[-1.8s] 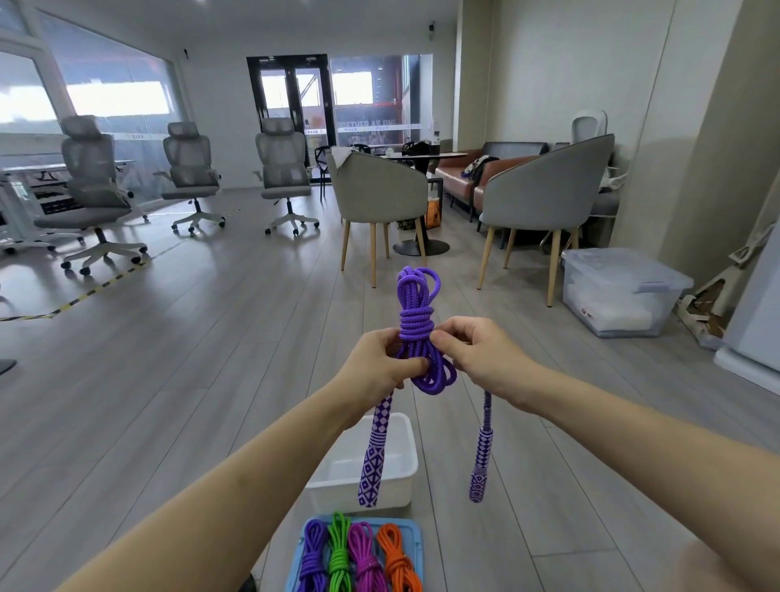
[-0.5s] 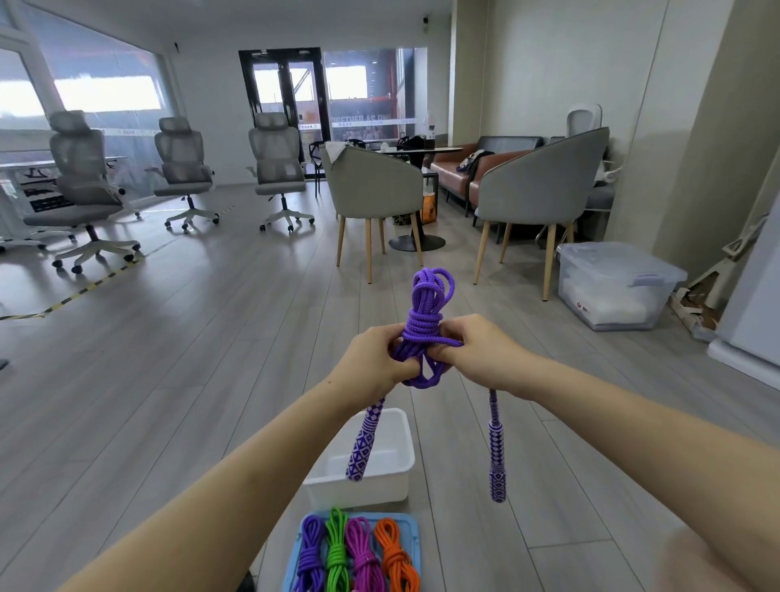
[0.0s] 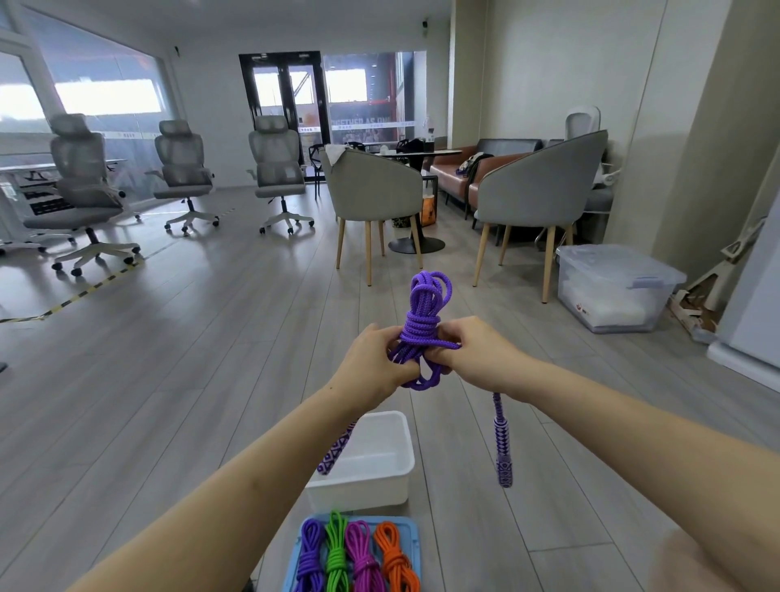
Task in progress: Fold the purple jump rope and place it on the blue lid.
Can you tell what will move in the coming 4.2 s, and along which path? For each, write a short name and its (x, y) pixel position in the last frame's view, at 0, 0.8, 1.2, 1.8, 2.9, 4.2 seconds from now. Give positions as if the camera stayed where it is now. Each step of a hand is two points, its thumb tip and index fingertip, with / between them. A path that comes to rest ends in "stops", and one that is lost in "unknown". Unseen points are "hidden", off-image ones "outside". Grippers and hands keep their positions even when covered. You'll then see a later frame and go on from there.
purple jump rope: (420, 334) (417, 336) (423, 335) (430, 341) (392, 328) (403, 334)
left hand: (416, 366)/(422, 346) (414, 368)/(416, 345) (415, 361)/(421, 348) (422, 369)/(435, 355) (389, 346)/(395, 349) (400, 298)/(417, 343)
right hand: (429, 350)/(422, 347) (428, 351)/(421, 352) (428, 347)/(421, 353) (433, 371)/(425, 357) (401, 356)/(387, 355) (412, 322)/(417, 358)

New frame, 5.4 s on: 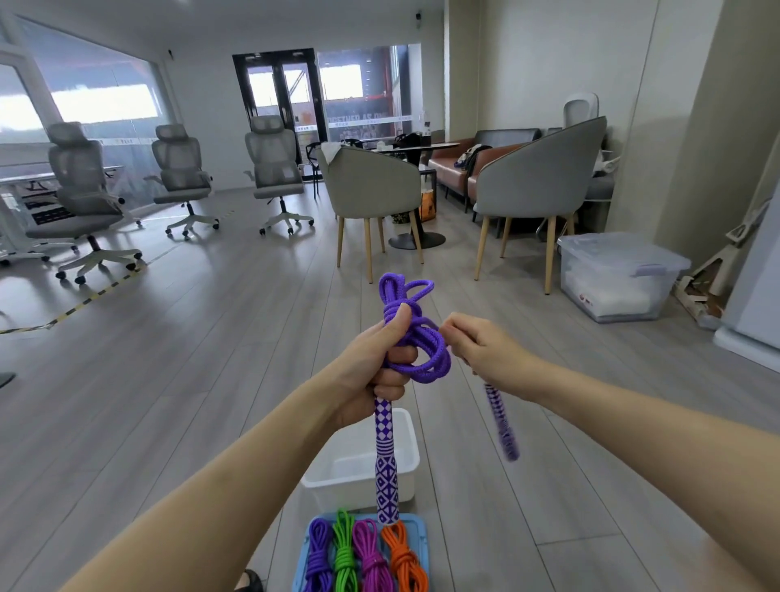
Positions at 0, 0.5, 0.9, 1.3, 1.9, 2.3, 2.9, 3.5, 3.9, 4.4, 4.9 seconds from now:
purple jump rope: (412, 330) (405, 318) (397, 310) (396, 319) (403, 320) (402, 320) (395, 301) (392, 311) (346, 283) (357, 297) (405, 332)
left hand: (410, 309)/(417, 340) (403, 299)/(406, 329) (388, 284)/(402, 317) (395, 299)/(407, 326) (407, 304)/(411, 340) (401, 298)/(411, 331) (393, 284)/(406, 313) (397, 295)/(404, 301) (351, 268)/(357, 272) (360, 285)/(364, 284) (424, 334)/(416, 319)
right hand: (439, 325)/(441, 346) (431, 399)/(438, 391) (440, 383)/(447, 381) (476, 293)/(472, 301) (480, 293)/(478, 298) (466, 305)/(464, 315) (444, 320)/(433, 320) (416, 324)/(398, 328) (414, 433)/(394, 374) (390, 403)/(388, 414) (418, 295)/(419, 284)

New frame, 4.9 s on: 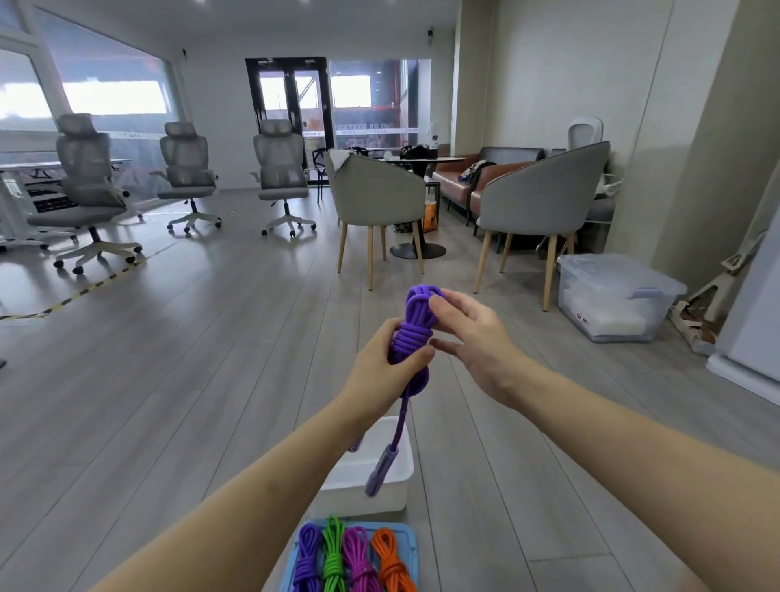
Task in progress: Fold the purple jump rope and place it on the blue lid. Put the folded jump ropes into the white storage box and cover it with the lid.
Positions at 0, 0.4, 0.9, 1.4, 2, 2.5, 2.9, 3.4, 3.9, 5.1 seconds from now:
purple jump rope: (413, 339) (420, 345) (428, 350) (430, 360) (439, 373) (441, 353) (435, 358) (431, 393) (427, 506) (400, 544)
left hand: (432, 343)/(424, 328) (444, 350)/(434, 328) (442, 334)/(442, 329) (454, 360)/(437, 351) (456, 350)/(453, 361) (447, 340)/(445, 347) (433, 344)/(430, 349) (418, 390)/(426, 378) (382, 515)/(392, 503) outside/(373, 587)
right hand: (428, 304)/(428, 294) (420, 320)/(427, 291) (428, 306)/(434, 291) (429, 299)/(437, 305) (444, 304)/(442, 307) (470, 286)/(477, 285) (447, 298)/(458, 294) (429, 401)/(425, 385) (429, 508)/(432, 508) (386, 581)/(402, 570)

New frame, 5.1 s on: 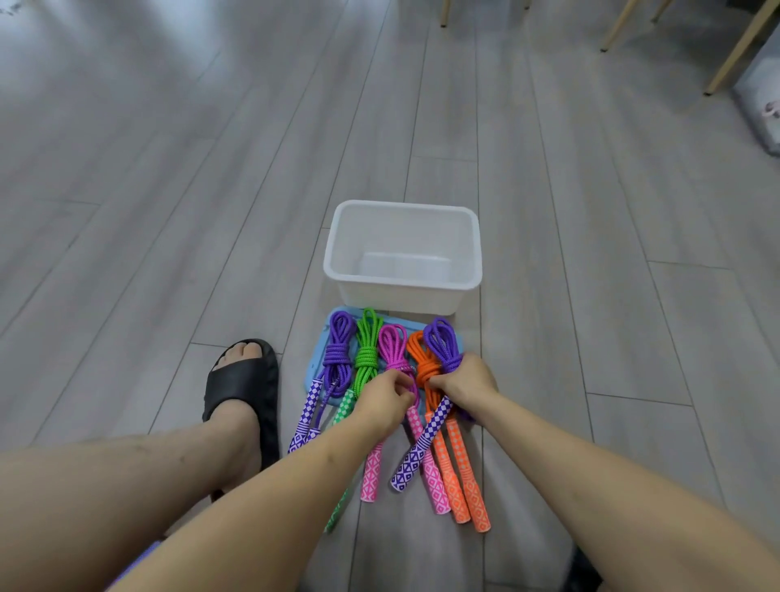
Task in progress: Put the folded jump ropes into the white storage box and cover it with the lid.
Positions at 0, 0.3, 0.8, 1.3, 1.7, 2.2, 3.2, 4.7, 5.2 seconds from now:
purple jump rope: (446, 354) (478, 335) (534, 50) (490, 89) (494, 116) (472, 203) (415, 234) (386, 263) (386, 263)
orange jump rope: (428, 370) (446, 344) (464, 45) (464, 57) (482, 84) (470, 179) (405, 221) (414, 249) (414, 249)
green jump rope: (367, 356) (367, 356) (367, 356) (367, 356) (367, 356) (367, 356) (367, 356) (368, 355) (383, 358)
pink jump rope: (396, 363) (396, 363) (396, 363) (396, 363) (396, 363) (396, 363) (396, 363) (395, 362) (424, 346)
left hand: (408, 393)/(408, 386) (441, 359)/(438, 367) (500, 225)/(474, 184) (419, 184)/(428, 151) (419, 168)/(429, 140) (397, 218)/(412, 194) (378, 258)/(377, 246) (366, 360)/(354, 353) (395, 371)/(374, 368)
right hand: (425, 386)/(444, 378) (453, 361)/(469, 359) (453, 98)/(440, 92) (455, 87)/(447, 72) (485, 77)/(471, 82) (465, 172)/(456, 180) (425, 252)/(421, 220) (379, 369)/(394, 366) (415, 355)/(418, 354)

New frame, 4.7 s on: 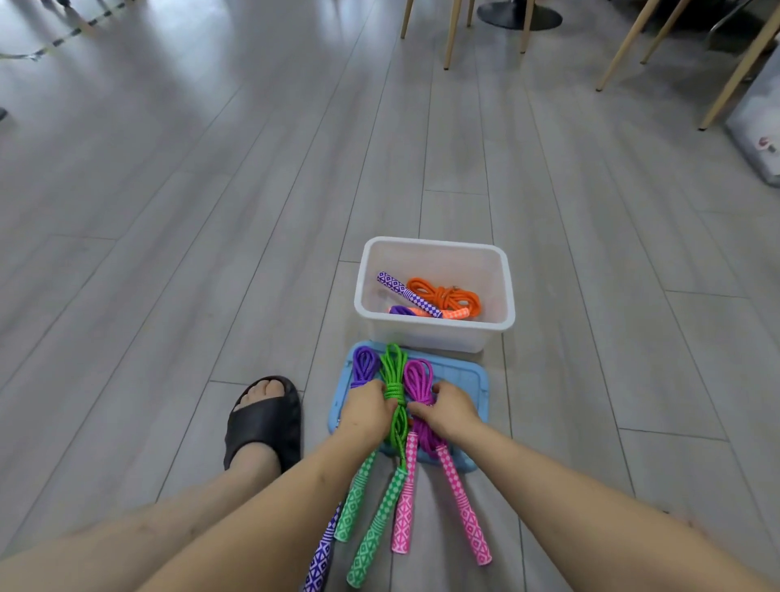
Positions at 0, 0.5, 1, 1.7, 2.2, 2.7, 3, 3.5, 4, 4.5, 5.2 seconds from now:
green jump rope: (394, 391) (409, 394) (449, 354) (472, 159) (456, 131) (454, 229) (446, 243) (449, 282) (449, 287) (461, 276) (461, 279)
pink jump rope: (422, 398) (453, 381) (486, 340) (509, 160) (486, 137) (487, 237) (474, 249) (480, 263) (469, 264) (490, 252) (493, 250)
left hand: (394, 397)/(380, 389) (424, 408)/(401, 404) (446, 366)/(448, 364) (450, 144)/(453, 144) (477, 219)/(404, 157) (450, 291)/(429, 218) (434, 298)/(420, 240) (399, 302)/(406, 275) (416, 299)/(417, 284) (422, 278)/(434, 257) (427, 291)/(439, 274)
right hand: (408, 406)/(423, 403) (446, 392)/(449, 390) (473, 336)/(469, 329) (472, 129)/(475, 130) (462, 104)/(459, 114) (474, 216)/(461, 220) (460, 231)/(452, 237) (458, 256)/(472, 248) (454, 260)/(464, 248) (471, 249)/(483, 235) (471, 251)/(484, 235)

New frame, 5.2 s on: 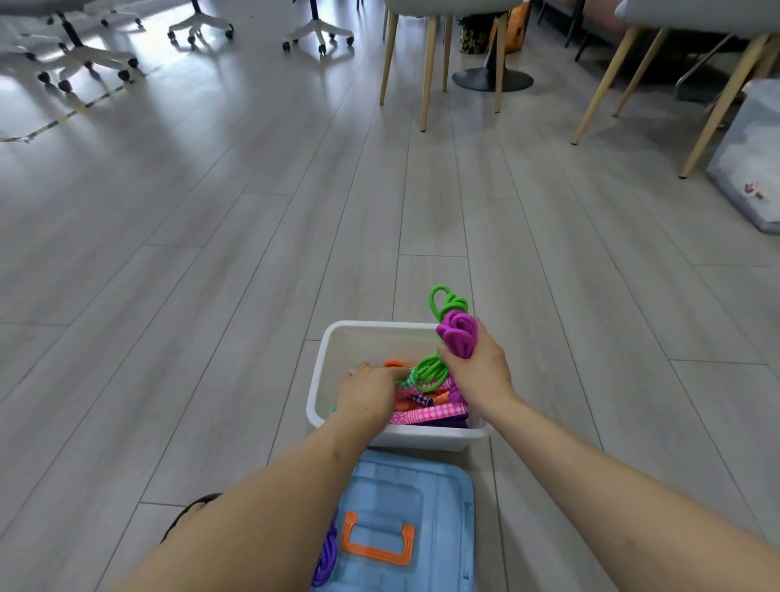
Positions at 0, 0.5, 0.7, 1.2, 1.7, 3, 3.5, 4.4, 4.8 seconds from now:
green jump rope: (431, 369) (413, 364) (383, 356) (395, 348) (385, 349) (413, 334) (423, 293) (453, 315) (412, 330)
pink jump rope: (458, 345) (422, 358) (402, 380) (412, 367) (415, 369) (423, 393) stops
left hand: (393, 384)/(407, 361) (385, 388)/(393, 373) (349, 370)/(355, 354) (378, 349)/(379, 324) (364, 344)/(366, 356) (367, 360)/(368, 347) (375, 342)/(375, 323) (394, 364)/(400, 355) (386, 391)/(379, 358)
right hand: (437, 342)/(450, 322) (429, 360)/(427, 333) (426, 381)/(404, 332) (432, 375)/(428, 348) (437, 391)/(433, 362) (421, 319)/(419, 318) (444, 291)/(421, 289) (453, 292)/(456, 294) (429, 346)/(418, 315)

